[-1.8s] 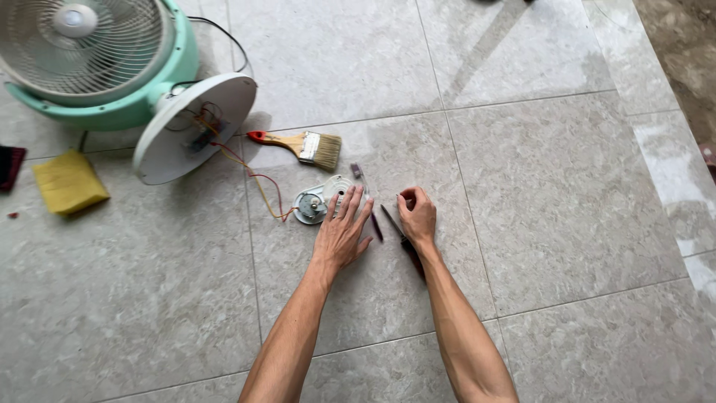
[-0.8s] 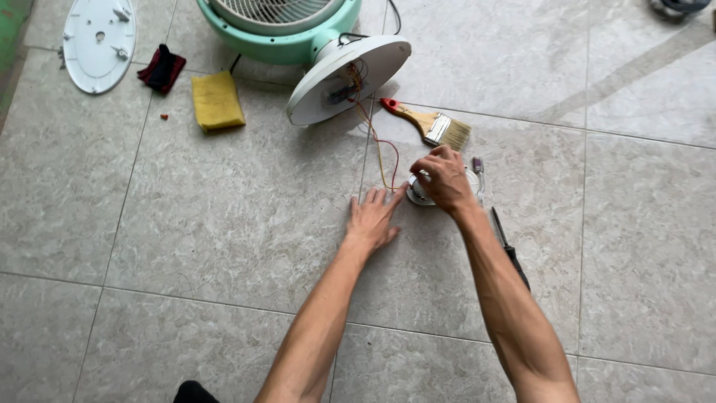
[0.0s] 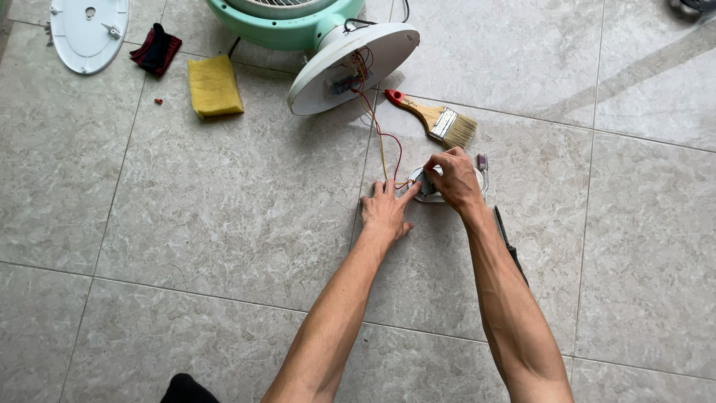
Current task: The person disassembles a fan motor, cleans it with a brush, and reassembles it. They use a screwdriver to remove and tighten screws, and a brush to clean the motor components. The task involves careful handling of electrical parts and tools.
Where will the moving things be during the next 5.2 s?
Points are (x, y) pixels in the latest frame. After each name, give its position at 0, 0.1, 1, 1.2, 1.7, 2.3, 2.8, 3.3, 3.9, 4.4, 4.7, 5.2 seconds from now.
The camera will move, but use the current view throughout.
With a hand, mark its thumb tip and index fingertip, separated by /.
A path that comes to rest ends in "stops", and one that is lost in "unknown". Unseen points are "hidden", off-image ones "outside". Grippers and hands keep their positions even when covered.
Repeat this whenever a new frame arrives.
small motor with white bracket and gear: (439, 185) (438, 185) (435, 185) (436, 185) (435, 185) (437, 186) (437, 183) (457, 188) (442, 180) stops
left hand: (410, 228)/(418, 183) (410, 229)/(419, 183) (410, 233)/(423, 184) (406, 231)/(424, 183) (403, 229)/(423, 185) (401, 225)/(424, 185) (409, 233)/(427, 182) (430, 220)/(451, 182) (491, 239)/(513, 222) (509, 235)/(514, 235) (514, 237)/(517, 240) (496, 222)/(497, 227)
right hand: (427, 171)/(428, 168) (427, 168)/(427, 168) (425, 172)/(428, 169) (425, 171)/(426, 162) (422, 172)/(430, 170) (426, 173)/(425, 162) (433, 175)/(437, 156) (523, 235)/(528, 217) (521, 265)/(542, 245) (535, 260)/(542, 257) (538, 271)/(551, 260) (520, 263)/(533, 252)

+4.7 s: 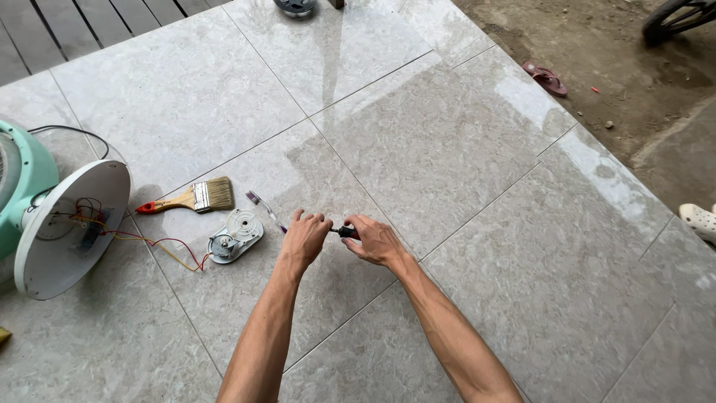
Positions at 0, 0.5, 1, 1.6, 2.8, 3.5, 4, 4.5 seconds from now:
black-handled screwdriver: (347, 232) (334, 233) (284, 236) (260, 231) (253, 231) (240, 241) (238, 231) (244, 222)
small motor with white bracket and gear: (236, 236) (236, 236) (236, 236) (221, 240) (215, 247) (199, 260) (176, 257) (182, 255)
left hand: (319, 230)/(325, 229) (286, 236)/(292, 238) (210, 253)/(206, 235) (200, 281)/(200, 250) (201, 275)/(203, 255) (184, 246)/(185, 240) (175, 244)/(170, 232) (180, 241)/(177, 229)
right hand: (346, 241)/(348, 225) (317, 252)/(320, 237) (239, 261)/(236, 241) (196, 238)/(202, 238) (197, 232)/(202, 236) (176, 241)/(172, 222) (139, 231)/(182, 232) (150, 229)/(188, 229)

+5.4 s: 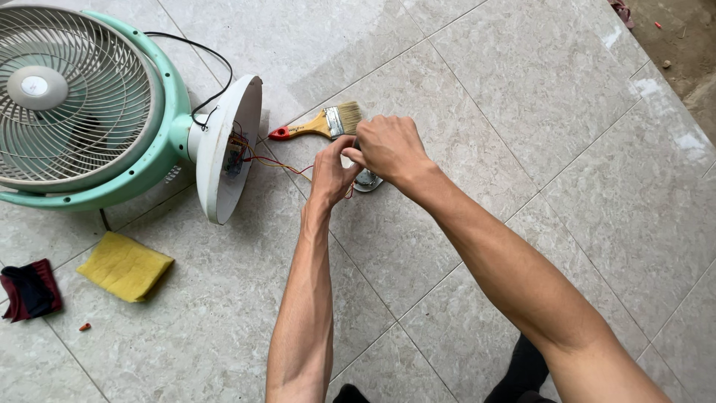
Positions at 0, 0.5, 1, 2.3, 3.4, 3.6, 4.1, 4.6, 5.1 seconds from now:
left hand: (364, 159)/(359, 142) (372, 170)/(365, 143) (349, 156)/(340, 132) (262, 156)/(322, 126) (336, 149)/(344, 143) (364, 173)/(356, 145) (365, 171)/(361, 141) (366, 164)/(369, 140) (367, 166)/(362, 151)
right hand: (345, 154)/(374, 150) (360, 157)/(378, 143) (362, 160)/(377, 144) (354, 158)/(367, 128) (365, 161)/(370, 145) (358, 153)/(370, 143) (355, 152)/(373, 145) (358, 159)/(376, 142) (365, 157)/(372, 143)

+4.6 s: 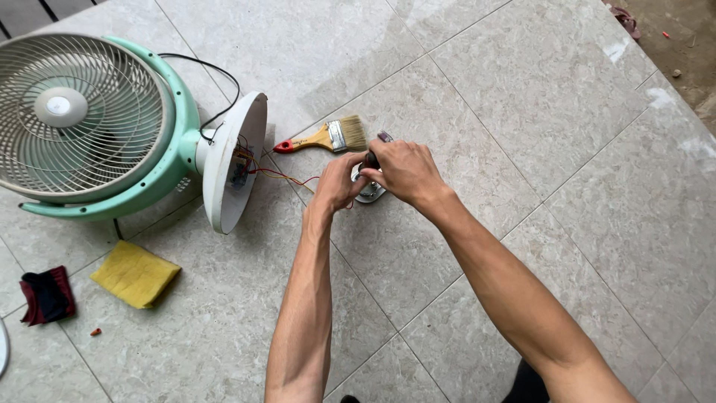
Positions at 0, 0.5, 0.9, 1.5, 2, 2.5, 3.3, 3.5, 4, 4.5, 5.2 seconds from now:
black-handled screwdriver: (371, 160) (371, 161) (364, 161) (368, 172) (373, 174) (403, 163) (417, 162) (414, 167) (382, 181) stops
small motor with white bracket and gear: (370, 187) (375, 192) (370, 194) (379, 194) (378, 195) (385, 191) (396, 186) (399, 186) (395, 185) (342, 182) (286, 192)
left hand: (371, 177)/(373, 155) (372, 179)/(368, 164) (364, 205)/(356, 183) (369, 207)/(359, 180) (368, 206)/(356, 185) (369, 203)/(354, 180) (383, 209)/(380, 171) (386, 212)/(383, 168) (392, 213)/(372, 173) (353, 207)/(321, 184) (276, 214)/(256, 204)
right hand: (361, 174)/(379, 157) (368, 171)/(374, 158) (359, 169)/(369, 159) (376, 167)/(384, 170) (384, 172)/(383, 173) (406, 170)/(414, 161) (419, 175)/(426, 165) (417, 179)/(423, 169) (413, 166)/(409, 161) (361, 175)/(354, 182) (309, 178)/(307, 184)

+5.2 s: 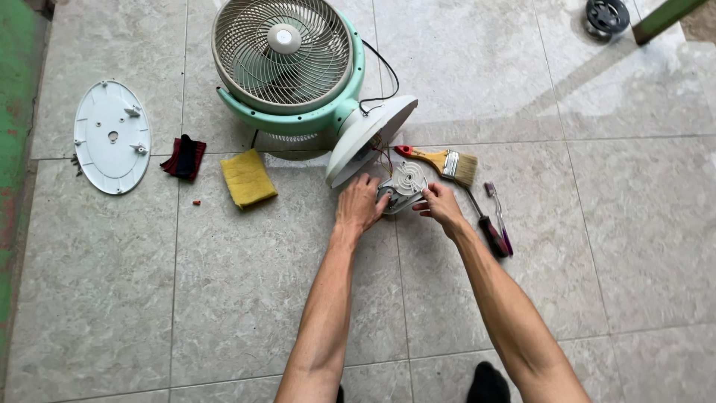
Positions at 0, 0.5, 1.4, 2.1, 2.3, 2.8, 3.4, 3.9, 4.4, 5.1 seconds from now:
small motor with white bracket and gear: (403, 187) (395, 194) (395, 194) (391, 195) (391, 195) (373, 200) (359, 203) (354, 201) (354, 187) (377, 187)
mint green fan with white base: (300, 74) (300, 74) (283, 76) (277, 78) stops
left hand: (386, 198)/(377, 183) (368, 182)/(365, 173) (314, 192)/(304, 174) (387, 223)/(362, 190) (385, 228)/(363, 193) (369, 233)/(352, 201) (336, 228)/(334, 186) (356, 233)/(331, 182) (369, 215)/(331, 189) (364, 185)/(358, 178)
right hand: (424, 188)/(418, 192) (430, 175)/(428, 177) (364, 154)/(360, 132) (399, 203)/(399, 166) (397, 203)/(400, 168) (388, 196)/(390, 176) (366, 209)/(368, 180) (366, 187)/(361, 181) (356, 206)/(357, 184) (390, 199)/(383, 161)

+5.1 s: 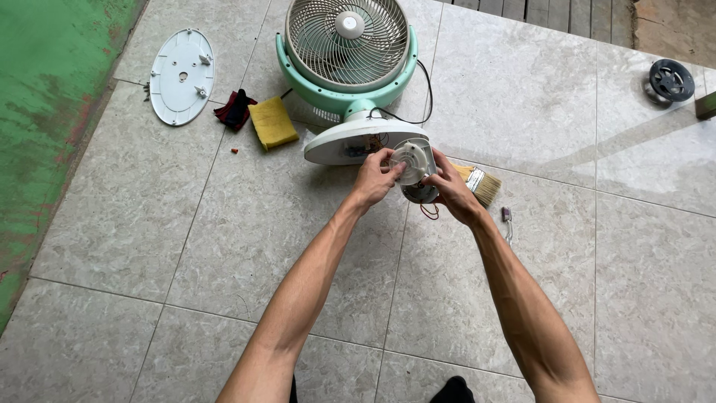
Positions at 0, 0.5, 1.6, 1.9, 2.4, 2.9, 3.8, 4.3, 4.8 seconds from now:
small motor with white bracket and gear: (415, 170) (398, 159) (380, 158) (383, 157) (387, 158) (388, 163) (383, 175) (387, 166) (396, 162)
left hand: (404, 166)/(400, 160) (381, 158)/(378, 149) (386, 176)/(357, 137) (382, 173)/(347, 131) (380, 168)/(362, 136) (377, 158)/(368, 158) (360, 188)/(365, 156) (376, 173)/(369, 150) (394, 178)/(381, 146)
right hand: (424, 181)/(427, 150) (396, 182)/(410, 146) (394, 179)/(406, 151) (394, 179)/(408, 152) (393, 183)/(407, 151) (398, 186)/(405, 155) (403, 194)/(395, 161) (402, 191)/(396, 148) (408, 177)/(412, 144)

